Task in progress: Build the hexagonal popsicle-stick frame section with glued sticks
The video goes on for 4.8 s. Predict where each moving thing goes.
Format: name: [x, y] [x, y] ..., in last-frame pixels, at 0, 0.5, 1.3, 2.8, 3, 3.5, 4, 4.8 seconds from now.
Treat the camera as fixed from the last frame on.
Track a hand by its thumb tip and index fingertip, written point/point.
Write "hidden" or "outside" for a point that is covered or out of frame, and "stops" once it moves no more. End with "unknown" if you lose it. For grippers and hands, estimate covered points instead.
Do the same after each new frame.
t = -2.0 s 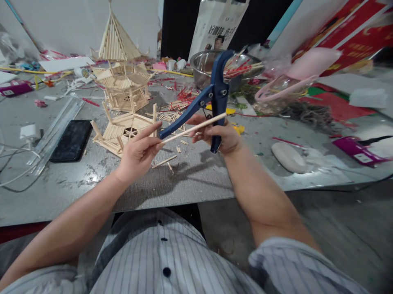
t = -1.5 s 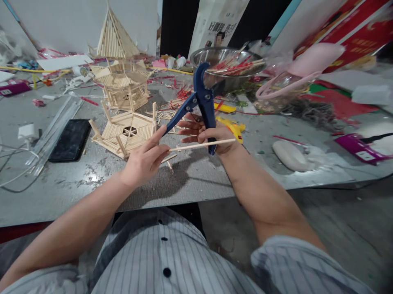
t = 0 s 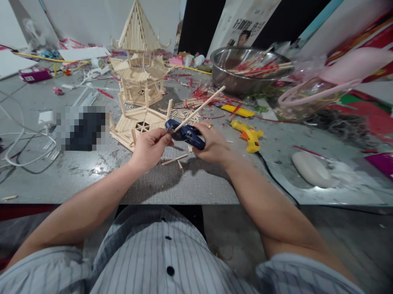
left hand: [172, 135]/[172, 144] [172, 136]/[171, 147] [176, 132]/[170, 146] [179, 133]/[168, 147] [178, 133]/[170, 145] [179, 133]/[172, 143] stops
right hand: [193, 147]/[185, 126] [192, 149]/[184, 131] [190, 151]/[184, 140] [189, 150]/[182, 133] [189, 150]/[182, 134] [190, 150]/[182, 136] [191, 150]/[182, 136] [190, 150]/[186, 142]

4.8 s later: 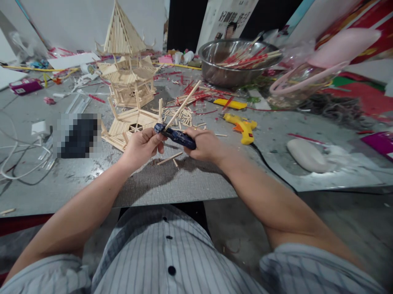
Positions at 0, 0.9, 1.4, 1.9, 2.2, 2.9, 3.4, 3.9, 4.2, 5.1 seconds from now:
blue cutting pliers: [176, 136] [176, 132] [192, 112] [195, 121] stops
thin wooden stick: [181, 109] [183, 106] [180, 115] [182, 124] [172, 137] [172, 143] [172, 142] [172, 142] [173, 147] [161, 149]
wooden stick offcut: hidden hidden hidden hidden hidden hidden hidden hidden [189, 150] [201, 118]
left hand: [170, 133]/[163, 143] [167, 131]/[159, 143] [169, 139]/[167, 144] [165, 142]/[166, 150] [167, 143]/[168, 153] [169, 145]/[169, 155] [168, 144]/[167, 153] [170, 143]/[169, 154] [174, 155]/[171, 165] [169, 141]/[172, 138]
right hand: [185, 149]/[180, 141] [184, 146]/[172, 124] [189, 126]/[204, 107] [194, 118]/[198, 118] [175, 141]/[171, 132] [172, 146]/[181, 142] [170, 145]/[180, 144] [171, 143]/[180, 144] [176, 154]/[182, 154] [202, 121]/[199, 120]

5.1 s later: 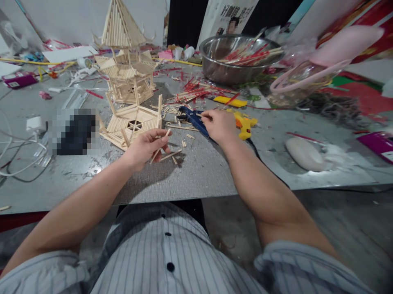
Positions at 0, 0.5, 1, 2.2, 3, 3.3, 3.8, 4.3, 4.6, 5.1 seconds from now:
thin wooden stick: [160, 146] [167, 139] [168, 143] [159, 141] [151, 143] [153, 144] stops
wooden stick offcut: [200, 115] [212, 121] stops
left hand: [168, 138]/[171, 135] [165, 144]/[169, 134] [167, 147]/[172, 140] unknown
right hand: [202, 118]/[198, 118] [178, 138]/[172, 136] [179, 135]/[181, 137] [169, 139]/[166, 142] [162, 136]/[168, 127] [163, 134]/[167, 124] [166, 133]/[172, 123] [166, 134]/[169, 124] stops

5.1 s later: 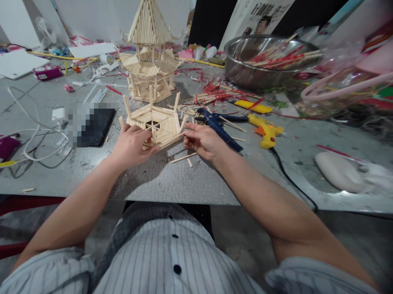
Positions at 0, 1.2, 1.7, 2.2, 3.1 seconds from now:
left hand: [157, 148]/[148, 145] [154, 150]/[155, 120] [156, 147]/[155, 127] [155, 144]/[151, 144] [155, 144]/[150, 146]

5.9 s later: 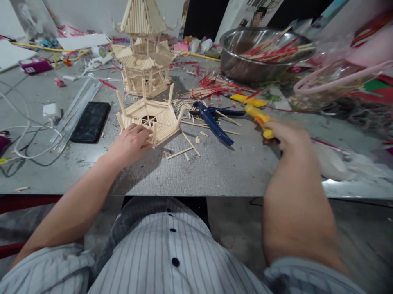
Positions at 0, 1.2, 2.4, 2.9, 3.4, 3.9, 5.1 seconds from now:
yellow hot glue gun: [260, 119] [302, 90] [230, 126] [224, 126] [229, 124] [261, 110] [251, 121]
short wooden stick pieces: [198, 140] [205, 133] [205, 142] [205, 138] [203, 140] [194, 127] [193, 110]
left hand: [150, 144]/[151, 137] [197, 138]/[197, 141] [206, 145]/[202, 148] [205, 142]/[201, 144] [205, 143]/[202, 148] [192, 132]/[196, 138] [189, 117]/[191, 127]
right hand: [260, 127]/[261, 127] [278, 103]/[275, 102] [207, 141]/[209, 135] [200, 139]/[203, 134] [203, 135]/[205, 135] [237, 122]/[236, 124] [240, 130]/[233, 131]

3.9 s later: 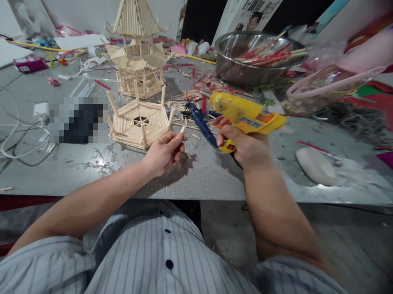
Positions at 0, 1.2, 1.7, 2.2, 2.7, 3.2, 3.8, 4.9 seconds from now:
yellow hot glue gun: [244, 115] [237, 125] [257, 110] [261, 108] [260, 112] [243, 133] [235, 135] [234, 135]
short wooden stick pieces: [183, 130] [177, 114] [189, 6] [200, 50] [200, 117] [181, 147] stops
left hand: [181, 135]/[184, 141] [174, 120]/[177, 130] [176, 25]/[172, 43] [198, 58]/[191, 59] [188, 122]/[184, 134] [176, 150]/[172, 159] stops
right hand: [222, 126]/[222, 127] [226, 134]/[221, 134] [252, 116]/[238, 121] [257, 114]/[241, 118] [260, 126]/[239, 128] [239, 147]/[226, 147] [227, 149]/[222, 149] [228, 150]/[225, 149]

